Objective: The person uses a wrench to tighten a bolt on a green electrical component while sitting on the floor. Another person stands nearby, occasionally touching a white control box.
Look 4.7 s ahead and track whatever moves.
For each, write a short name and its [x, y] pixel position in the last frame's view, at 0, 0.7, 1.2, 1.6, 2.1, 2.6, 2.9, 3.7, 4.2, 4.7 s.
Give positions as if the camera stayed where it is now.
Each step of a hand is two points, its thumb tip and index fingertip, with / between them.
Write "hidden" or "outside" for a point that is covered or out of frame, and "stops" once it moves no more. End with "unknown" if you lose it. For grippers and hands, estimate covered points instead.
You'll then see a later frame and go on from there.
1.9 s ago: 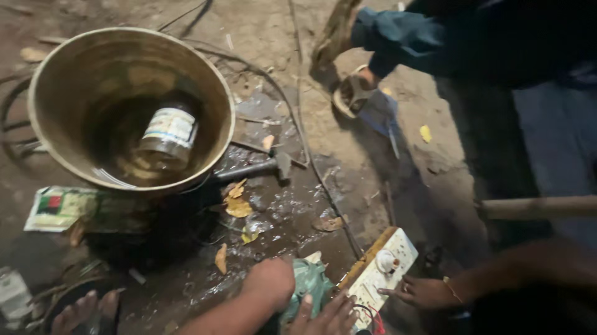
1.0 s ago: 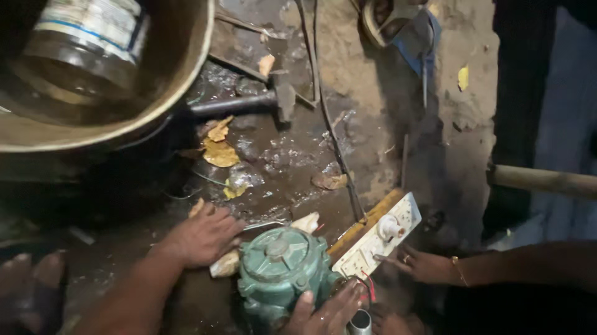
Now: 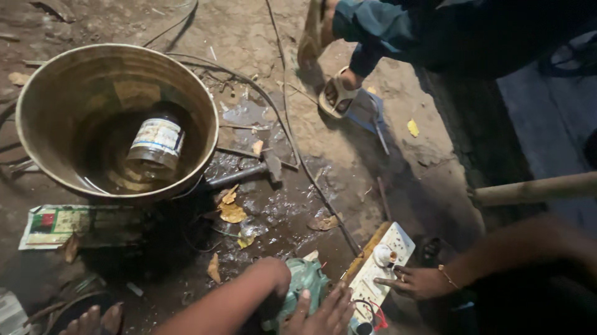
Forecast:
silver metal wrench: hidden hidden hidden [261, 272] [257, 266] [266, 264] [272, 272] [277, 268] [265, 274] [261, 295]
left hand: [270, 302]/[271, 290] [269, 287]/[269, 279] [256, 283]/[254, 283] [253, 273]/[247, 271] [243, 264]/[237, 266] [230, 293]/[239, 265] [237, 311]/[250, 285] [264, 316]/[259, 311] [237, 304]/[239, 294] [237, 309]/[251, 284]
right hand: [305, 289]/[343, 283] [303, 282]/[344, 277] [300, 285]/[340, 279] [298, 296]/[338, 286] [292, 307]/[323, 281] [321, 283]/[367, 294] [314, 285]/[360, 286] [310, 280]/[358, 281] [306, 276]/[355, 276] [299, 286]/[341, 282]

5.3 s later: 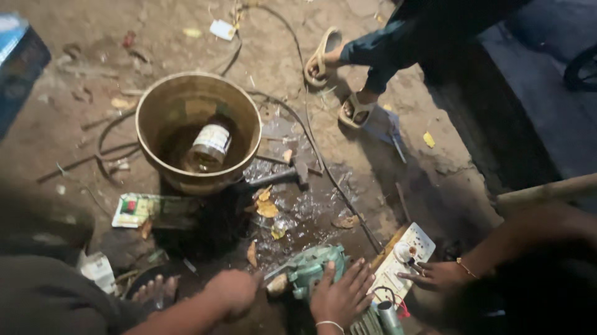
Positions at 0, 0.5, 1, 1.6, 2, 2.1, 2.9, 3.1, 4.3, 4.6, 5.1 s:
silver metal wrench: [276, 271] [280, 275] [268, 285] [264, 295] [257, 287] [255, 294] [265, 282] [260, 280] [323, 248] stops
left hand: [250, 286]/[258, 273] [253, 300]/[254, 295] [257, 295]/[253, 299] [279, 313]/[282, 293] [280, 286]/[282, 277] [263, 296]/[251, 286] [254, 294]/[245, 293] [253, 278]/[245, 283] [314, 263]/[320, 244] [311, 265]/[319, 244] [308, 255]/[304, 250]
right hand: [331, 258]/[367, 254] [330, 257]/[368, 254] [326, 265]/[364, 262] [325, 274]/[362, 270] [324, 277]/[362, 270] [327, 275]/[367, 268] [339, 265]/[377, 267] [338, 263]/[376, 264] [336, 250]/[380, 252] [335, 251]/[380, 253] [334, 247]/[384, 248]

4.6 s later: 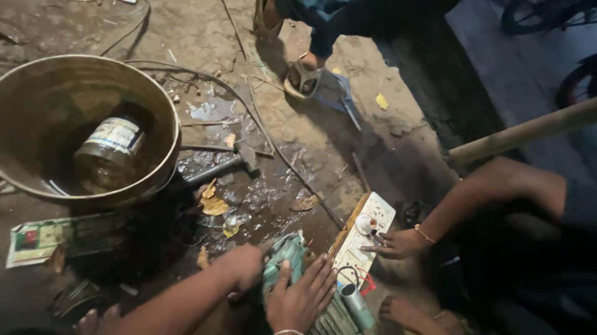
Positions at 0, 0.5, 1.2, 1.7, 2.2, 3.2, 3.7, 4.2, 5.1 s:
silver metal wrench: [278, 240] [278, 244] [269, 253] [271, 248] [271, 245] [280, 235] [284, 237] [282, 241] [271, 249]
left hand: [266, 263]/[273, 237] [261, 252]/[258, 246] [260, 240]/[256, 240] [260, 226]/[253, 241] [257, 219]/[254, 237] [247, 265]/[258, 239] [268, 263]/[273, 245] [268, 258]/[262, 260] [257, 250]/[251, 256]
right hand: [286, 249]/[334, 242] [284, 245]/[337, 237] [286, 250]/[329, 236] [287, 253]/[332, 240] [293, 248]/[332, 234] [284, 244]/[332, 236] [284, 241]/[333, 234] [286, 240]/[340, 231] [271, 257]/[317, 235]

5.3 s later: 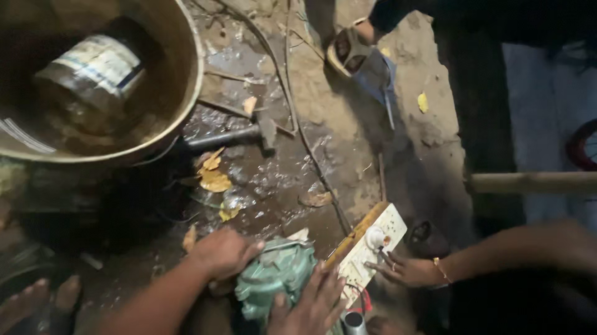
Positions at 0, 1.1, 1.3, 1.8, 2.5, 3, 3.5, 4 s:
silver metal wrench: [278, 247] [259, 212] [221, 242] [228, 250] [232, 251] [205, 265] [208, 265] [209, 260]
left hand: [267, 243]/[259, 248] [238, 233]/[232, 235] [214, 249]/[209, 246] [206, 258]/[203, 258] [222, 271]/[217, 266] [196, 280]/[195, 270] [191, 276]/[197, 261] [183, 246]/[179, 256]
right hand: [272, 276]/[330, 250] [294, 270]/[336, 247] [290, 266]/[332, 244] [289, 260]/[325, 239] [283, 262]/[320, 241] [276, 273]/[314, 251] [287, 279]/[322, 254] [296, 268]/[326, 246]

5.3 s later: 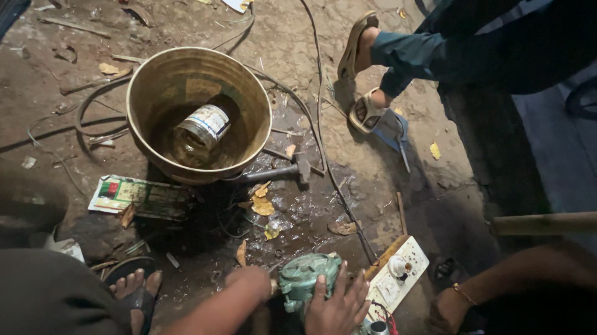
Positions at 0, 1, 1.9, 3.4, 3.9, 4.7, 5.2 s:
silver metal wrench: [274, 268] [264, 274] [253, 282] [256, 270] [265, 268] stops
left hand: [258, 297]/[257, 285] [240, 285]/[250, 278] [235, 289]/[248, 276] [229, 281]/[248, 261] [261, 270]/[245, 278] [260, 277]/[257, 278] [261, 272]/[250, 275]
right hand: [322, 271]/[347, 257] [321, 280]/[351, 264] [316, 299]/[349, 282] [330, 282]/[361, 267] [323, 278]/[350, 261] stops

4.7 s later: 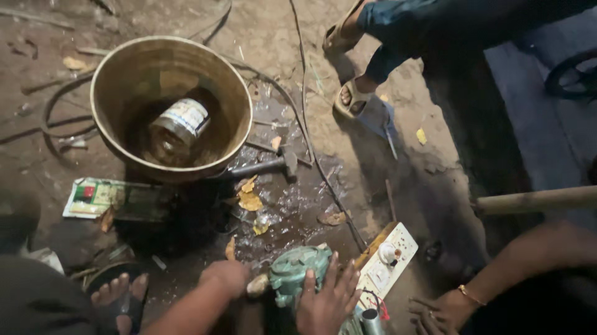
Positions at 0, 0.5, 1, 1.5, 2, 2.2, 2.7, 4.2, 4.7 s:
silver metal wrench: [259, 264] [255, 265] [253, 268] [251, 273] [242, 281] [242, 279] [234, 273] [307, 250] [307, 253]
left hand: [250, 273]/[248, 274] [251, 268]/[241, 271] [231, 279]/[245, 265] [224, 289]/[239, 272] [221, 292]/[228, 281] [226, 290]/[229, 283] [234, 255]/[227, 259] [296, 263]/[302, 247] [292, 257]/[281, 258]
right hand: [309, 272]/[338, 252] [310, 269]/[337, 251] [311, 271]/[338, 252] [303, 281]/[330, 261] [300, 287]/[335, 272] [304, 285]/[340, 271] [314, 284]/[354, 273] [310, 261]/[356, 250] [309, 259]/[357, 249]

